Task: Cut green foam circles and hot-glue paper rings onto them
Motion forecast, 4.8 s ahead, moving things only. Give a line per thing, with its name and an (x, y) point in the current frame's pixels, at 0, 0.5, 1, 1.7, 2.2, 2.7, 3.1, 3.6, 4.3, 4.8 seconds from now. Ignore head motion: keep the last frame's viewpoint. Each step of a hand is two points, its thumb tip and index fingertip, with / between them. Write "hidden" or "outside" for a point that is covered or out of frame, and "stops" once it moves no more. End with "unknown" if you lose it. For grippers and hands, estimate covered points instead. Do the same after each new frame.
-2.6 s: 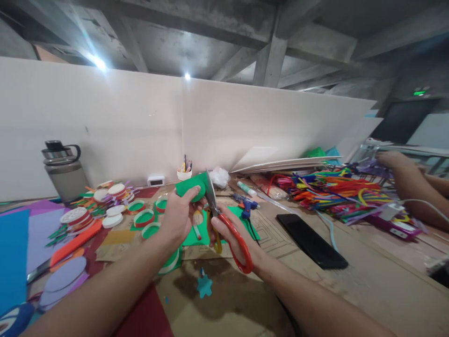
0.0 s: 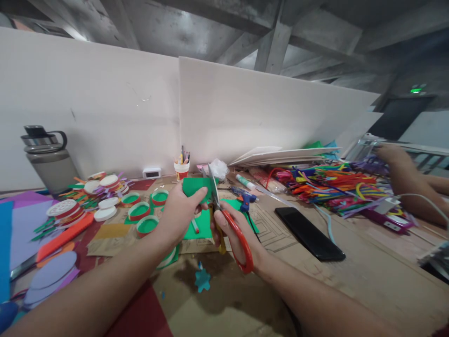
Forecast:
right hand: (214, 213)/(212, 220) (214, 212)/(215, 222) (213, 212)/(216, 221) (212, 213)/(209, 212) (214, 214)/(209, 212) (212, 214)/(210, 214) (213, 214)/(212, 216) (214, 214)/(209, 209) unknown

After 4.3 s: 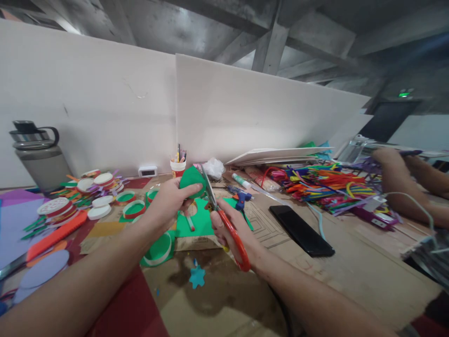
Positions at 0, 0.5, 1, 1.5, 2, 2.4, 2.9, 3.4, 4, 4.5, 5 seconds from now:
green foam cutout: (192, 182) (193, 183) (194, 184) (192, 184) (194, 186) (195, 187) (195, 187) (193, 187) (196, 190) (195, 190) (198, 192)
left hand: (204, 184)/(194, 191) (204, 186)/(200, 191) (206, 188)/(199, 193) (204, 184)/(198, 189) (207, 187)/(199, 193) (207, 188)/(200, 194) (208, 188)/(199, 195) (206, 187)/(199, 193) (208, 190)/(200, 196) (206, 186)/(198, 193) (209, 191)/(204, 195)

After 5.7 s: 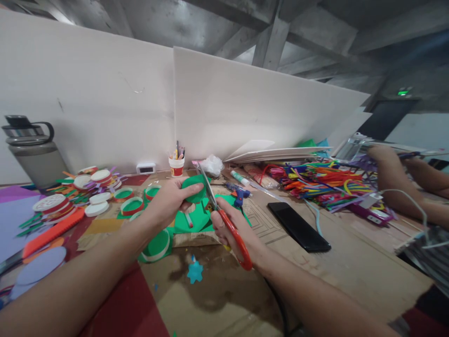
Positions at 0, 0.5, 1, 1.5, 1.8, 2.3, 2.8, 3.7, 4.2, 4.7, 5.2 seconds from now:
right hand: (208, 216)/(210, 216) (208, 214)/(205, 208) (210, 215)/(208, 214) (210, 214)/(209, 214) (210, 215)/(207, 215) (211, 215)/(208, 214) (210, 214)/(209, 215) (209, 216)/(214, 218) stops

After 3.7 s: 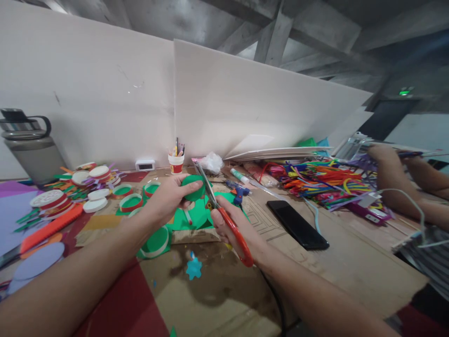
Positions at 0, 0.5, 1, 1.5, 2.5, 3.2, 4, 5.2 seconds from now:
scissors with red and yellow handles: (222, 213) (221, 214) (221, 214) (221, 215) (222, 207) (231, 221) stops
green foam cutout: (193, 187) (194, 190) (193, 189) (194, 191) hidden (168, 177) (149, 178) (189, 198)
bunch of green foam scraps: (199, 216) (199, 216) (199, 216) (199, 216) (199, 216) (200, 223) outside hidden
right hand: (209, 212)/(213, 215) (209, 213)/(214, 215) (208, 215)/(212, 215) (209, 215)/(213, 217) (215, 207)/(216, 202) (194, 227)/(200, 209) outside/(169, 325) (182, 207)/(188, 187)

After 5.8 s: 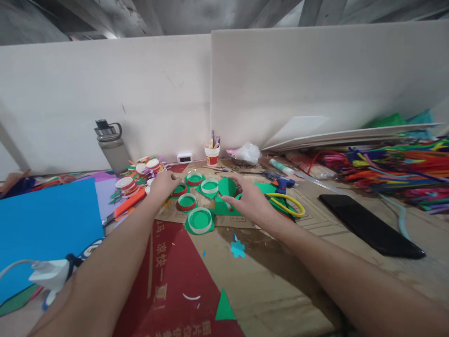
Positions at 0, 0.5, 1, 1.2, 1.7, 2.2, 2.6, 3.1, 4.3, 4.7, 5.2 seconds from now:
red paper ring on green foam: (179, 189) (179, 189) (181, 187) (181, 179) (177, 178) (173, 177) (180, 186) (180, 189) (183, 185) (186, 175) (211, 180)
left hand: (178, 180)/(176, 183) (179, 183)/(177, 186) (175, 179)/(176, 181) (175, 171)/(175, 172) unknown

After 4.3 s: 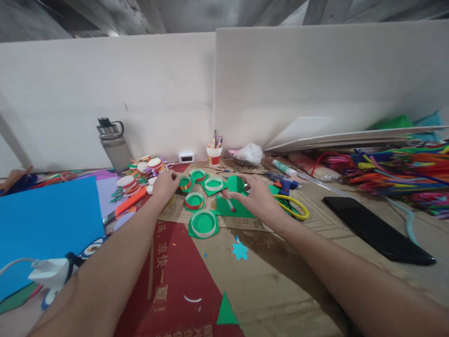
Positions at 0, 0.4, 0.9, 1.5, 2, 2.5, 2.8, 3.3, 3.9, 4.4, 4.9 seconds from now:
red paper ring on green foam: (184, 184) (188, 174) (213, 180) (221, 185) (223, 186) (234, 188) (235, 185) (233, 177) (234, 180) (231, 179) (196, 171)
left hand: (178, 177)/(179, 179) (179, 168)/(180, 168) (213, 171)/(213, 168) (226, 172)/(232, 174) (230, 187)/(229, 177) (239, 194)/(242, 176) (234, 184)/(236, 178) (237, 185)/(239, 170) (245, 193)/(241, 168) (243, 188)/(237, 165) (199, 161)/(199, 166)
right hand: (230, 192)/(235, 176) (227, 193)/(231, 175) (224, 194)/(228, 172) (225, 194)/(229, 173) (228, 187)/(227, 175) (236, 184)/(241, 176) (239, 181)/(245, 170) (239, 176)/(238, 173) (242, 173)/(236, 175) (235, 181)/(231, 180) (238, 182)/(242, 184)

